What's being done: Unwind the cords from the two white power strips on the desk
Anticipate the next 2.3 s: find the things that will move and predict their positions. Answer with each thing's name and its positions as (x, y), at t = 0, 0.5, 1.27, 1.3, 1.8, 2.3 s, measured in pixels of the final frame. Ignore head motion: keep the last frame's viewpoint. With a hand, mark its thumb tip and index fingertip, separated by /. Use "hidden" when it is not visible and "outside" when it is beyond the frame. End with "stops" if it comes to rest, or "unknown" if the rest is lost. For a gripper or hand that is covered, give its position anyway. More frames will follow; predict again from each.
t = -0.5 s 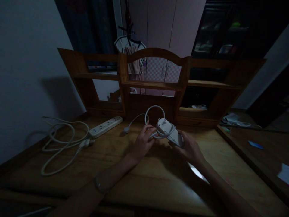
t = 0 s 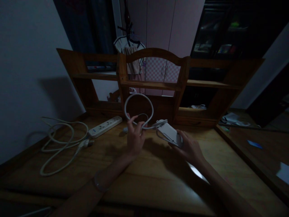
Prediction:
white power strip with blue sockets and grey cord: (169, 133) (169, 132) (194, 130) (194, 130) (193, 131) (187, 131)
left hand: (146, 129)/(148, 125) (141, 124)/(142, 122) (142, 127)/(142, 122) (143, 128)/(143, 123) (145, 132)/(144, 123) (132, 131)/(132, 129)
right hand: (173, 143)/(175, 131) (172, 144)/(175, 131) (200, 126)/(186, 125) (201, 126)/(187, 125) (199, 127)/(185, 127) (192, 127)/(183, 129)

